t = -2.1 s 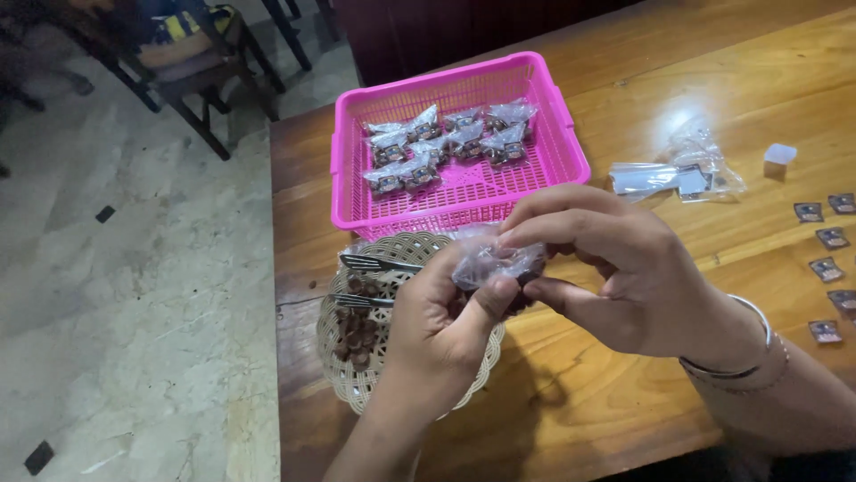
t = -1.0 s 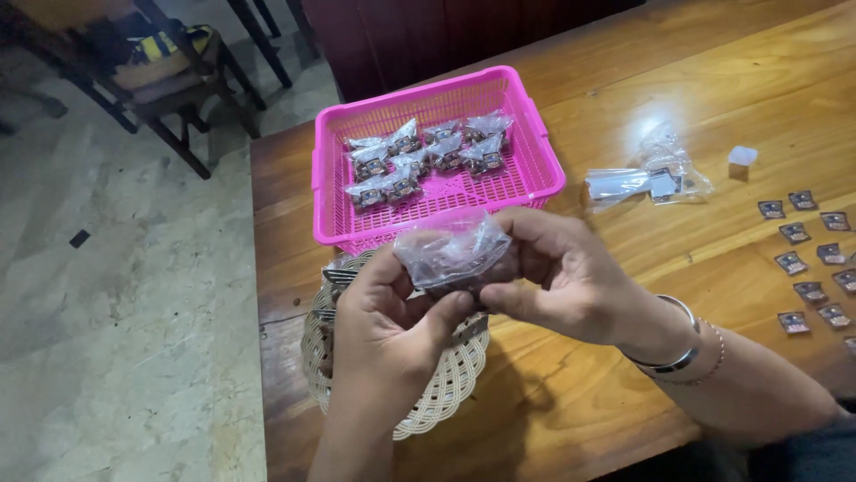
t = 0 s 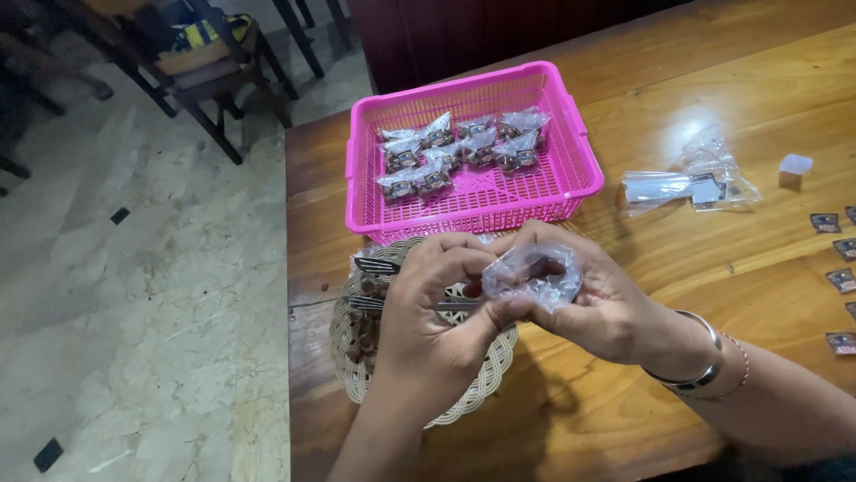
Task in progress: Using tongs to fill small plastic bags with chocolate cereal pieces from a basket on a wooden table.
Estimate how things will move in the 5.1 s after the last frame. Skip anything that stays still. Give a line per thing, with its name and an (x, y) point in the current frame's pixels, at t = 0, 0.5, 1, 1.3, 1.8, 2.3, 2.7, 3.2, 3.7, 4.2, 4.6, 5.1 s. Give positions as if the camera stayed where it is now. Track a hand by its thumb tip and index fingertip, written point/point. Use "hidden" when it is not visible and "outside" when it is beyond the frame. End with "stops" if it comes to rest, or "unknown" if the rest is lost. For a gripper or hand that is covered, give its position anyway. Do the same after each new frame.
small clear plastic bag of chocolate cereal: (532, 278) (508, 309) (503, 349) (503, 375) (591, 432) (652, 437) (683, 468) (690, 467) (651, 402) (637, 397) (632, 406) (631, 402)
left hand: (528, 302)/(505, 280) (545, 339)/(495, 262) (475, 308)/(460, 328) (481, 330)/(486, 321) (547, 425)/(562, 392) (667, 458)/(655, 370) (706, 449)/(702, 391) (719, 394)/(696, 384) (609, 347)/(597, 328) (584, 333)/(592, 324) stops
right hand: (515, 304)/(508, 280) (499, 352)/(473, 340) (484, 375)/(540, 379) (481, 388)/(529, 403) (591, 460)/(635, 474) outside (653, 481)/outside (681, 450)/(647, 454) (653, 423)/(620, 369) (646, 353)/(630, 333) (638, 376)/(623, 382) (630, 369)/(623, 375)

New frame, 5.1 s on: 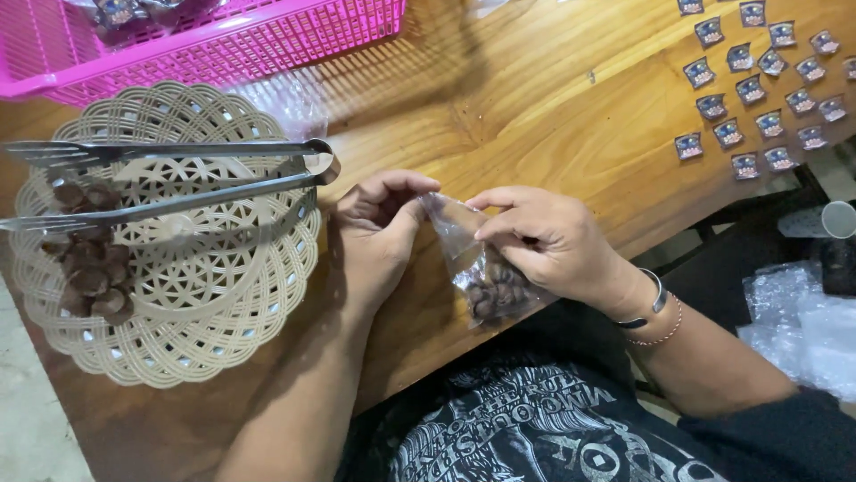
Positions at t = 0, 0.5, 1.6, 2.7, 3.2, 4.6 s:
small dark printed sticker label: (689, 146) (689, 146) (689, 146) (689, 146) (689, 146) (477, 268)
left hand: (427, 195)/(431, 180) (481, 228)/(436, 183) (461, 225)/(477, 229) (452, 224)/(469, 207) (478, 249)/(475, 251) (477, 250)/(475, 247)
right hand: (483, 229)/(474, 239) (501, 219)/(489, 220) (496, 206)/(483, 212) (492, 227)/(495, 228) (539, 238)/(524, 213) (481, 250)/(485, 253)

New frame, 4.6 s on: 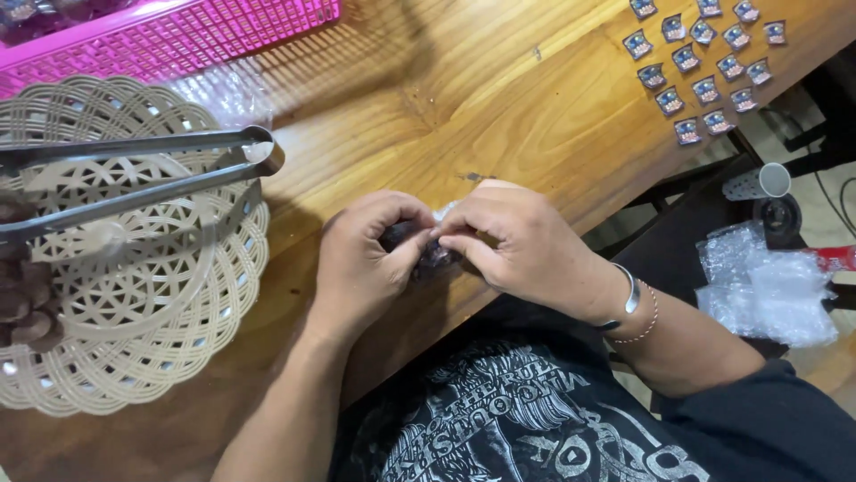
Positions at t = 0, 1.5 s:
small clear plastic bag of chocolate cereal: (436, 252) (412, 65)
small dark printed sticker label: (437, 250) (422, 86)
left hand: (436, 234)/(434, 230) (398, 212)/(388, 173)
right hand: (439, 231)/(443, 234) (472, 42)/(461, 39)

